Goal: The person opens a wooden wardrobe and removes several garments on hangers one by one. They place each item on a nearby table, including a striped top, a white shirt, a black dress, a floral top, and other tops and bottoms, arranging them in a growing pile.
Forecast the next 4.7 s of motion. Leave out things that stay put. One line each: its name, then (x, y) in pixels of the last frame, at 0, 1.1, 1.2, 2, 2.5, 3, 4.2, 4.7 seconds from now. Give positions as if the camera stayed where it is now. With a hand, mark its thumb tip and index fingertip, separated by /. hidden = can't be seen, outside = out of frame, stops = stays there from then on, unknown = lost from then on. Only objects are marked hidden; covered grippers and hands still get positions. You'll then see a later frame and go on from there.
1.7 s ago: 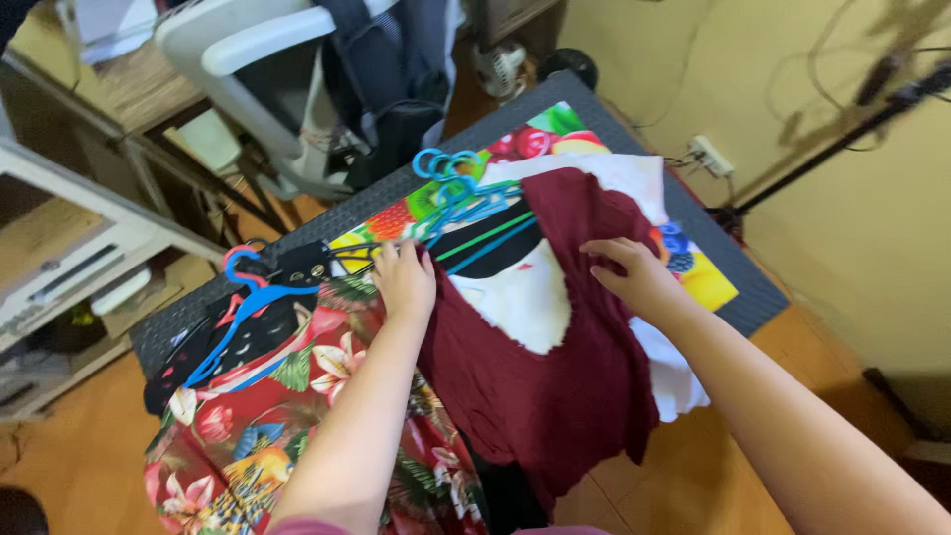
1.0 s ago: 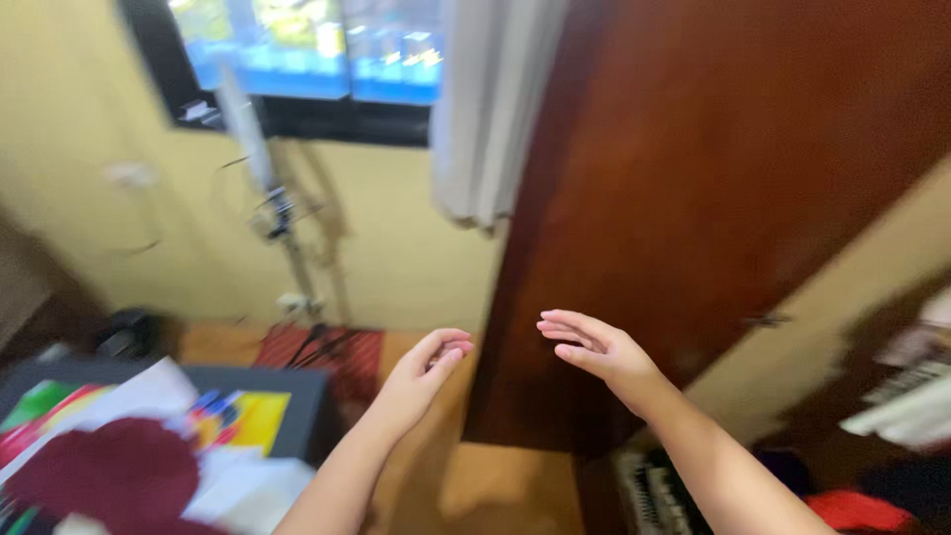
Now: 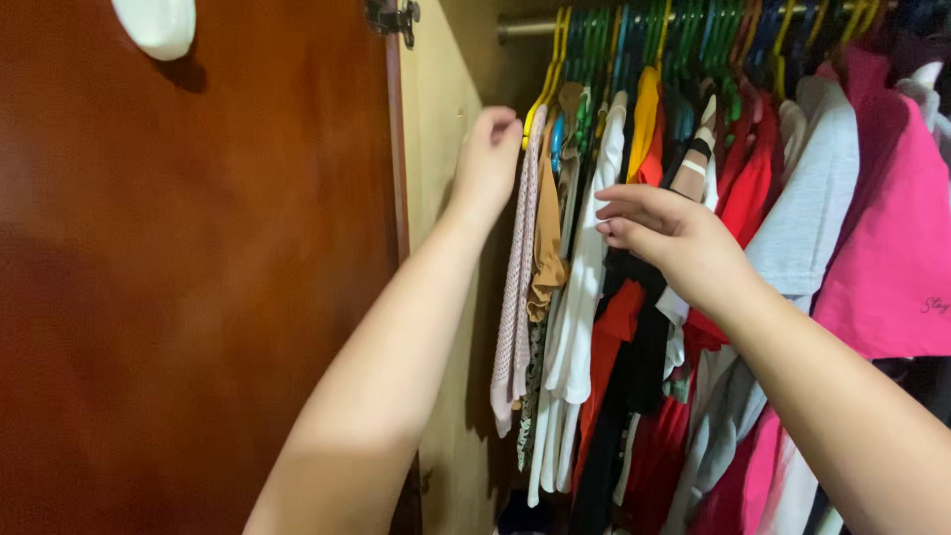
empty yellow plastic hanger: (541, 101) (528, 49) (524, 49) (477, 399) outside hidden hidden hidden
pale pink mesh top on yellow hanger: (516, 275) (492, 280) (487, 284) outside outside outside hidden hidden
left hand: (518, 124)/(513, 116) (517, 93)/(516, 91) (514, 93)/(512, 92) (467, 486)/(467, 501) outside unknown
right hand: (614, 228)/(600, 198) (579, 233)/(570, 218) (575, 237)/(566, 220) (445, 407)/(452, 386) outside unknown

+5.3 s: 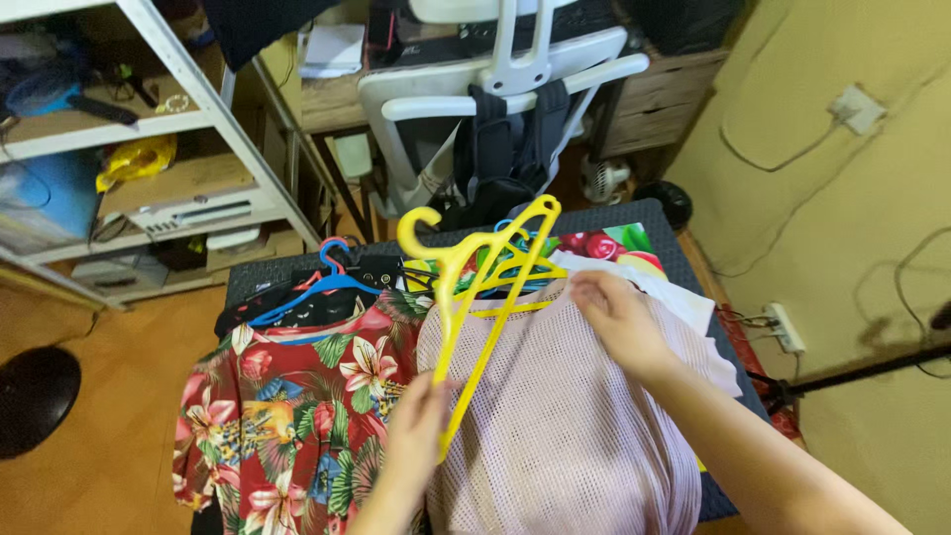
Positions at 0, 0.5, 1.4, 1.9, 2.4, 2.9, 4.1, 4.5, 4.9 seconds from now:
empty yellow plastic hanger: (478, 294) (636, 329) (706, 216) (639, 228) (659, 222) (687, 239) hidden hidden hidden
left hand: (444, 387)/(455, 390) (620, 516)/(616, 455) (648, 327)/(654, 311) (647, 322)/(652, 309) (644, 330)/(649, 324) (742, 388)/(753, 394) unknown
right hand: (579, 304)/(575, 285) (666, 408)/(670, 392) (727, 247)/(725, 235) (671, 264)/(670, 246) (714, 286)/(714, 269) (891, 478)/(896, 449) unknown

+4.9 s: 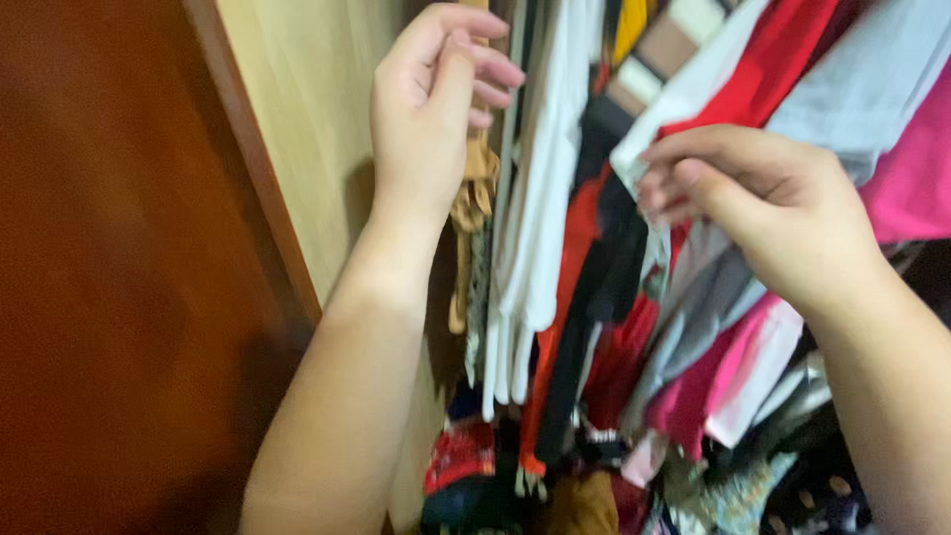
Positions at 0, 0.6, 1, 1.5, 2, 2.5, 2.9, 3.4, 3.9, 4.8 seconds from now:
tan puff-sleeve blouse on blue hanger: (474, 201) (474, 201) (421, 110) (446, 95) (389, 117) (426, 112) (410, 65) (402, 35) (415, 144) (421, 152)
left hand: (462, 38)/(495, 36) outside outside outside outside outside outside outside outside outside/(438, 2)
right hand: (685, 167)/(652, 159) outside outside outside outside outside outside outside outside outside

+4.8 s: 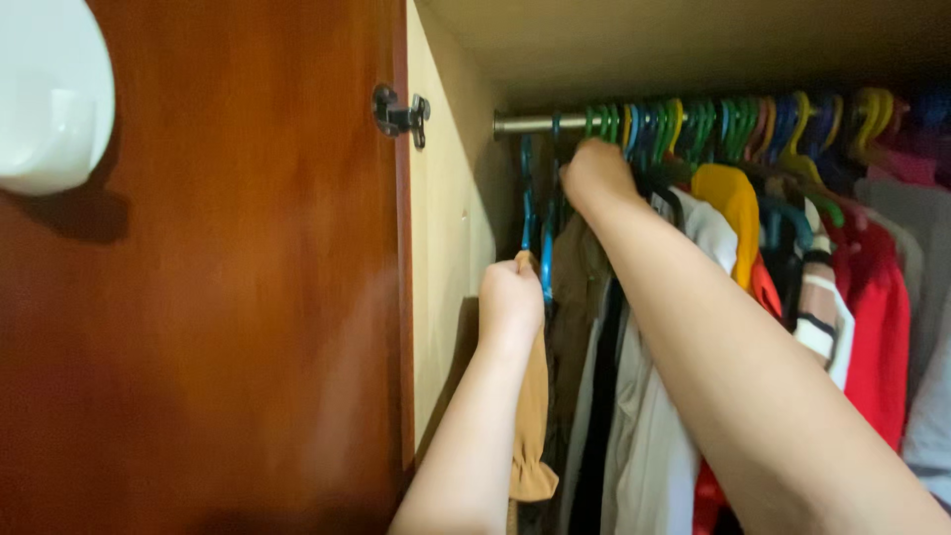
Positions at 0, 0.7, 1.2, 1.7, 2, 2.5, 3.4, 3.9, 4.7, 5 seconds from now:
tan puff-sleeve blouse on blue hanger: (532, 409) (535, 391) (526, 386) (518, 416) (507, 485) outside hidden hidden hidden hidden
black-and-white patterned top on blue hanger: hidden (565, 379) (554, 336) (542, 383) (557, 519) outside hidden hidden hidden hidden
left hand: (528, 257)/(533, 284) (525, 250)/(528, 269) (519, 248)/(522, 265) (506, 278)/(508, 288) (500, 334)/(501, 341) outside unknown
right hand: (567, 168)/(584, 165) (548, 131)/(560, 132) (561, 126)/(570, 124) (531, 146)/(536, 142) (536, 226)/(539, 230) (571, 419)/(579, 428) unknown

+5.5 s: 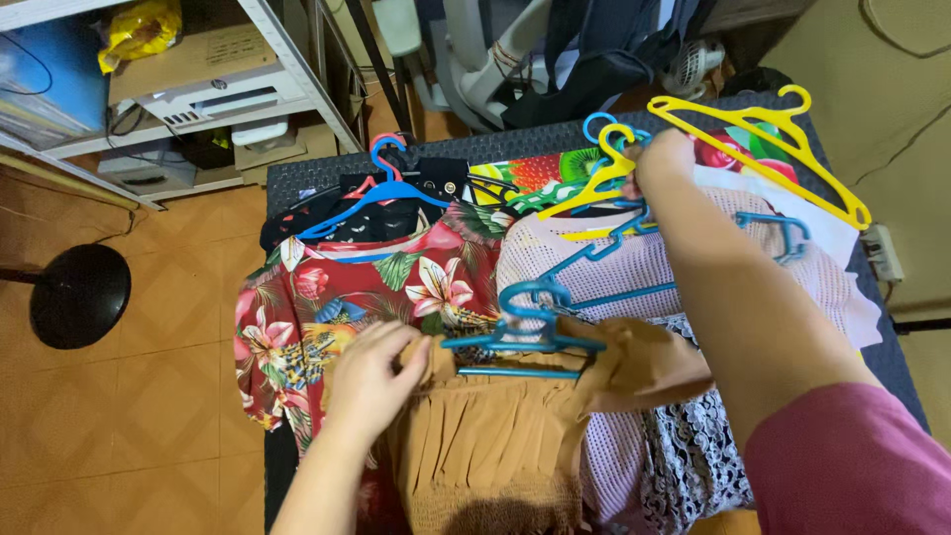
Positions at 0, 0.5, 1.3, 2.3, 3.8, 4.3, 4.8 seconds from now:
tan puff-sleeve blouse on blue hanger: (498, 438) (580, 477) (692, 427) (672, 358) hidden hidden hidden
black-and-white patterned top on blue hanger: (695, 438) outside stops
left hand: (424, 346)/(415, 341) (518, 425)/(495, 424) (611, 350)/(599, 327) (556, 232)/(549, 213) unknown
right hand: (624, 150)/(629, 160) (742, 327)/(697, 318) (795, 294)/(788, 265) (699, 191)/(698, 178) unknown

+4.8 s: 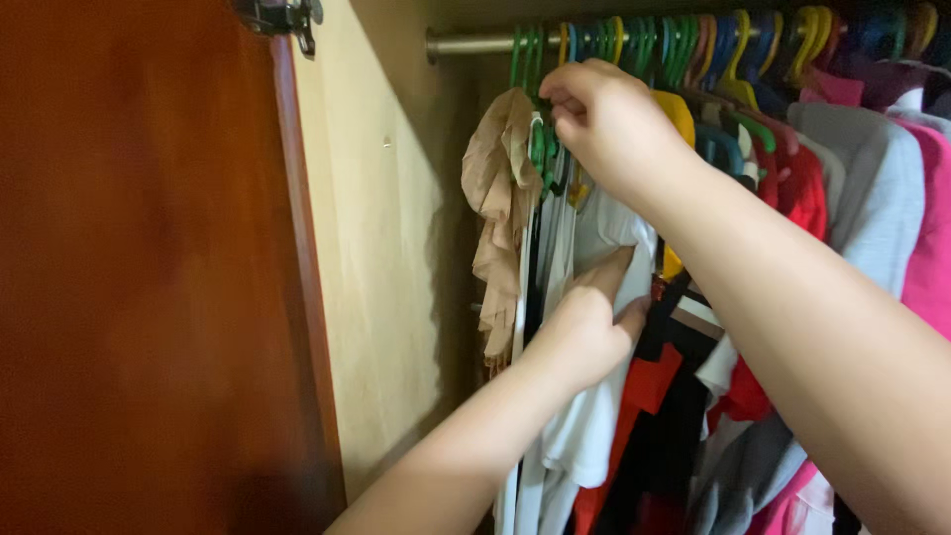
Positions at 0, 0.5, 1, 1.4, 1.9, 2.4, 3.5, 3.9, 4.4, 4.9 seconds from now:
brown floral ruffled top on green hanger: (501, 223) (505, 265) (497, 282) (482, 256) (482, 313) (439, 461) hidden hidden hidden hidden
white sleeveless top on green hanger: (520, 320) (501, 413) (514, 374) (516, 349) (515, 361) (543, 481) hidden hidden hidden hidden
left hand: (647, 303)/(631, 245) (503, 63)/(498, 67) (494, 134)/(486, 136) (474, 118)/(471, 126) (473, 171)/(468, 184) (411, 303)/(403, 324) unknown
right hand: (551, 113)/(544, 91) (557, 146)/(556, 110) (560, 145)/(573, 129) (560, 132)/(566, 128) (519, 206)/(547, 197) (579, 341)/(567, 333) unknown

